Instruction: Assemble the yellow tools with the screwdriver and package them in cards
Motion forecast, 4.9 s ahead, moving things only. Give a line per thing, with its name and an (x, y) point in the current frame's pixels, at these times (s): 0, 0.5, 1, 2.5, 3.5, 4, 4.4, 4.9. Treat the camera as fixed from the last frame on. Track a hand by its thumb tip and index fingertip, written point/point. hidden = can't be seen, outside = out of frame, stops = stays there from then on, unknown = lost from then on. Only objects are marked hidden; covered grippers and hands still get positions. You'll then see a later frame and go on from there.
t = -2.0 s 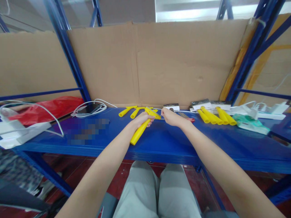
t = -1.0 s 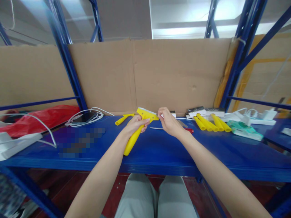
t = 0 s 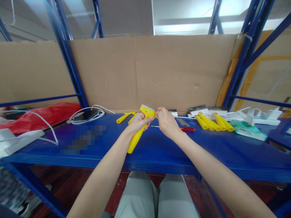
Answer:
red-handled screwdriver: (181, 128) (181, 128) (181, 128) (178, 123) stops
left hand: (156, 118)/(149, 123) (155, 117)/(149, 121) (153, 116)/(147, 121) (145, 121)/(146, 122) stops
right hand: (158, 116)/(154, 115) (157, 121)/(151, 116) (160, 119)/(153, 107) (178, 123)/(178, 124) stops

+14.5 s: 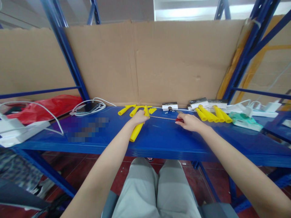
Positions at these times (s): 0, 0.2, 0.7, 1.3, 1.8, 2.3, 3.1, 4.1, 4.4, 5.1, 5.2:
yellow scraper: (140, 124) (140, 124) (140, 124) (140, 124) (145, 124) (147, 125) stops
red-handled screwdriver: (176, 120) (176, 120) (180, 120) (179, 118) (185, 119) stops
left hand: (148, 119)/(147, 119) (148, 119)/(148, 119) (147, 118)/(147, 118) (149, 119)/(148, 119) (151, 120)/(151, 112) (154, 124)/(156, 113) (155, 122)/(157, 112) (155, 123)/(160, 115) stops
right hand: (177, 121)/(178, 121) (177, 121)/(178, 121) (180, 121)/(180, 122) (179, 119)/(178, 115) (173, 115)/(170, 113) (169, 114)/(164, 114) (169, 115)/(167, 116) (163, 117)/(163, 119) (167, 117)/(161, 119) (166, 115)/(162, 111) (165, 117)/(162, 112)

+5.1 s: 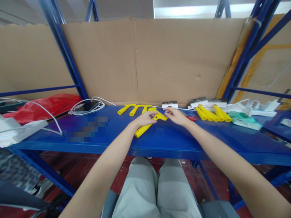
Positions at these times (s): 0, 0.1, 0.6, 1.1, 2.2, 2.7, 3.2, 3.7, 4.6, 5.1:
yellow scraper: (148, 124) (149, 124) (155, 120) (154, 120) (151, 120) (151, 120) (151, 120) (152, 122) stops
left hand: (156, 121)/(159, 114) (156, 121)/(159, 114) (155, 121)/(163, 119) (157, 119)/(165, 115) (158, 113)/(156, 108) (157, 114)/(157, 109) (157, 115)/(157, 109) (159, 117)/(159, 110) stops
right hand: (166, 114)/(162, 110) (165, 116)/(162, 112) (164, 118)/(162, 114) (164, 113)/(164, 111) (177, 112)/(173, 110) (176, 112)/(172, 109) (175, 112)/(173, 113) (174, 113)/(172, 114) (160, 112)/(160, 114) (159, 111)/(159, 112)

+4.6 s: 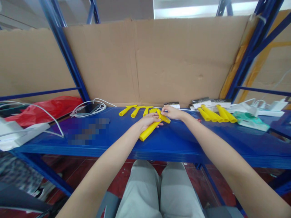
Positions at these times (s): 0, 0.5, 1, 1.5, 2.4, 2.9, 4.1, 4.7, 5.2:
yellow scraper: (153, 125) (153, 126) (153, 126) (153, 125) (153, 126) (153, 125) (150, 120) stops
red-handled screwdriver: (198, 121) (198, 121) (198, 121) (198, 121) (198, 121) (198, 121) (198, 121) (184, 120) (183, 120)
left hand: (161, 120)/(162, 114) (161, 120)/(162, 114) (161, 120)/(163, 114) (162, 120)/(163, 114) (161, 120)/(161, 115) (160, 120)/(160, 115) (154, 113)/(153, 108) stops
right hand: (162, 113)/(162, 115) (161, 112)/(161, 113) (161, 112)/(161, 114) (162, 111)/(161, 114) (162, 112)/(163, 112) (161, 112)/(163, 112) (176, 103)/(175, 102) (184, 120)/(184, 120) (180, 121)/(182, 120)

